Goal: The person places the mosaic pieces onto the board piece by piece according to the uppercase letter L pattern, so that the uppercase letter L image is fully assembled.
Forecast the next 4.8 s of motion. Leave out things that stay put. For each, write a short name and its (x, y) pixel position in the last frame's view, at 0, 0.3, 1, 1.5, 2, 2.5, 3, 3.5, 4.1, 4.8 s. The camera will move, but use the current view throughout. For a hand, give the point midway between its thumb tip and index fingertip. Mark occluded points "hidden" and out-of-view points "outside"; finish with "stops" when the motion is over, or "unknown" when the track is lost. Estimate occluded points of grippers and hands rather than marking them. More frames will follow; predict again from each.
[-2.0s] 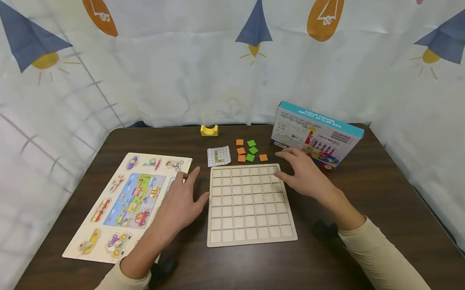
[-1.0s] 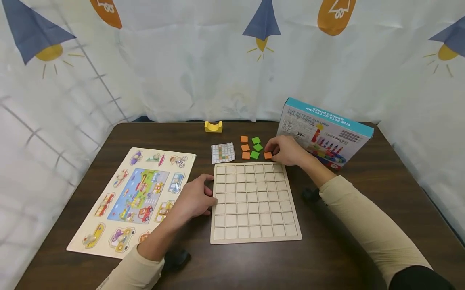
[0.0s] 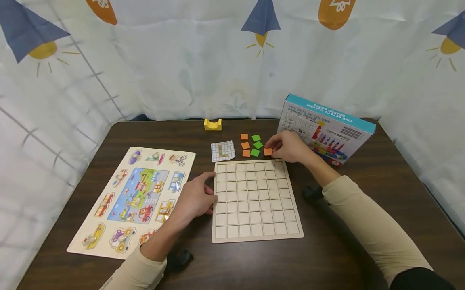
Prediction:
orange square mosaic tile: (268, 151) (264, 156) (252, 166) (244, 173) (240, 176) stops
right hand: (263, 152) (259, 157) (247, 167) (239, 175) (235, 178) (235, 178) (235, 178) (235, 178) (236, 175) (244, 163)

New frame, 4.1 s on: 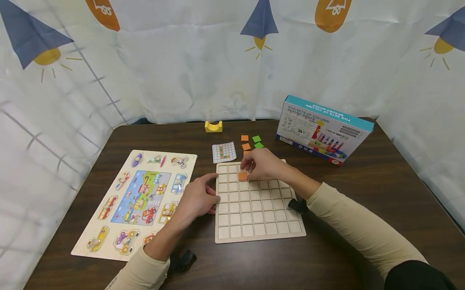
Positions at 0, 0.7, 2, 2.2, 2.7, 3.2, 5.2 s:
green square mosaic tile: hidden hidden (256, 154) (256, 153) (258, 154) (257, 156) (244, 184)
right hand: (238, 176) (246, 164) (250, 155) (251, 154) (253, 155) (252, 158) (238, 187)

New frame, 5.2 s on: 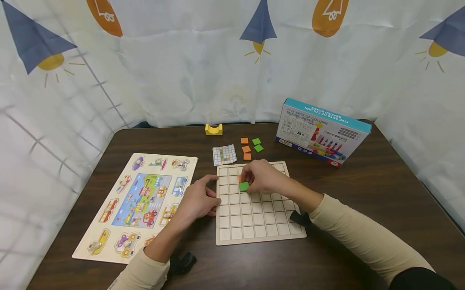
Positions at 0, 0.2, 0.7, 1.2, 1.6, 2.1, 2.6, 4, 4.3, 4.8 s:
orange square mosaic tile: (247, 156) (247, 156) (247, 156) (247, 156) (247, 156) (247, 156) (247, 157) (250, 158) (251, 159) (252, 165)
right hand: (239, 189) (238, 190) (238, 190) (242, 180) (247, 166) (244, 158) (243, 157) (246, 159) (247, 161) (248, 167)

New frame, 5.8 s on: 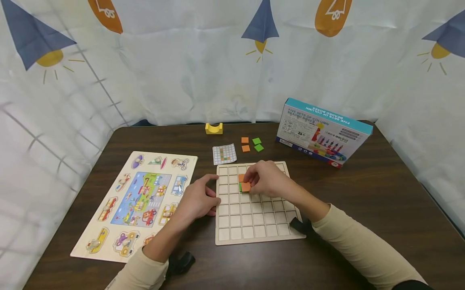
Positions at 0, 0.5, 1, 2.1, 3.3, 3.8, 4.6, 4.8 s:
orange square mosaic tile: (246, 187) (245, 196) stops
right hand: (241, 191) (240, 199) (240, 200) (241, 189) (252, 150) stops

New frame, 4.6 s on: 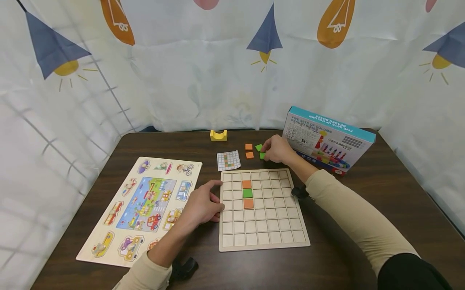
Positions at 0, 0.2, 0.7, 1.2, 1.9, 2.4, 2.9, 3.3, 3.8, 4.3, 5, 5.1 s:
green square mosaic tile: (263, 155) (263, 156) (263, 157) (262, 161) (262, 168) (258, 178) (256, 190) (254, 196) (251, 206) (250, 214) stops
right hand: (257, 157) (257, 157) (257, 158) (256, 162) (255, 170) (253, 180) (249, 192) (247, 199) (245, 211) (243, 218) stops

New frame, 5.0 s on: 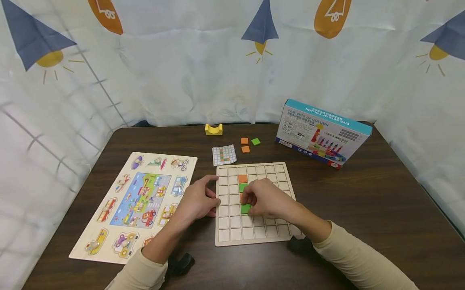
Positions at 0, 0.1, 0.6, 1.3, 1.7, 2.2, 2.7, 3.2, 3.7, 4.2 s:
right hand: (239, 213) (239, 213) (239, 210) (245, 196) (246, 173) (241, 152) stops

